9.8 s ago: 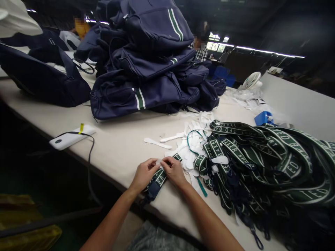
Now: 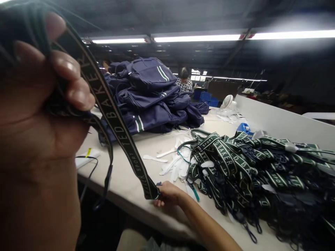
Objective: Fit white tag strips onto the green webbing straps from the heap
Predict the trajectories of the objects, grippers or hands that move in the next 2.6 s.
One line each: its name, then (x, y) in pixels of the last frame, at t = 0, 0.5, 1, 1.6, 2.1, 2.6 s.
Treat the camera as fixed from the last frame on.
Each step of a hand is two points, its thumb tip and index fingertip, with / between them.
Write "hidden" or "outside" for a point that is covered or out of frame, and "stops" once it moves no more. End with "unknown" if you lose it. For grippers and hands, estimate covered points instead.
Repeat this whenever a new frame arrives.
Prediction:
green lettered webbing strap: (102, 94) (104, 105) (134, 135) (158, 165) (155, 161) (139, 151)
right hand: (153, 191)/(156, 197) (112, 242)/(105, 220) unknown

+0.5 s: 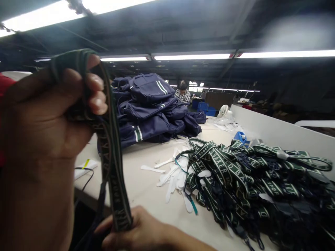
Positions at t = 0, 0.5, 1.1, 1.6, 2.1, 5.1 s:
green lettered webbing strap: (107, 119) (132, 145) (155, 175) (151, 171) (136, 161) (165, 200)

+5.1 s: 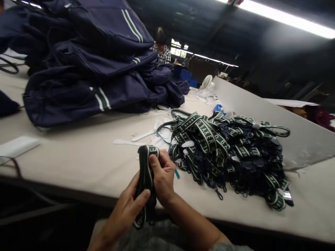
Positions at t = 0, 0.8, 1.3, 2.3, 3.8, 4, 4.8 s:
green lettered webbing strap: (147, 180) (137, 199) (143, 196) (98, 170) (108, 158) (106, 159) (132, 176)
right hand: (152, 157)/(150, 164) (134, 179)/(134, 176) (142, 169)/(146, 172) (145, 137)/(142, 137) (150, 128)/(153, 128) (145, 126)/(147, 127) (135, 175)/(138, 180)

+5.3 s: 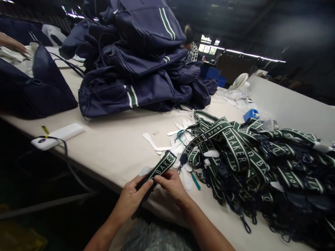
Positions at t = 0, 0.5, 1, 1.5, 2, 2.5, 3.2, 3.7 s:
green lettered webbing strap: (154, 176) (148, 176) (146, 180) (146, 181) (146, 180) (148, 179) (145, 183) (145, 183)
white tag strip: (147, 172) (156, 185) (149, 178) (144, 170) (144, 169) (148, 168) (147, 169) (147, 174)
left hand: (153, 181)/(154, 175) (149, 172)/(149, 176) (148, 173)/(149, 177) (143, 172)/(144, 172) (141, 169)/(142, 169) (143, 171)/(149, 168) (143, 173)/(147, 171) (145, 168)/(143, 171)
right hand: (155, 177)/(154, 177) (155, 181)/(151, 180) (152, 177)/(146, 178) (147, 172)/(145, 174) (144, 169)/(143, 172) (147, 169)/(150, 170) (148, 169)/(150, 173) (153, 171)/(152, 174)

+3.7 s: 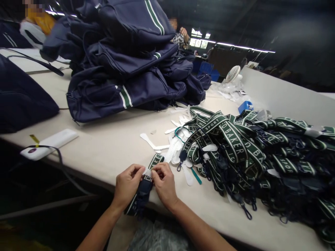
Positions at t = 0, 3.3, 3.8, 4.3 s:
green lettered webbing strap: (146, 183) (289, 120) outside (282, 120)
right hand: (153, 170)/(152, 173) (284, 119)/(283, 126) outside (298, 109)/(296, 109)

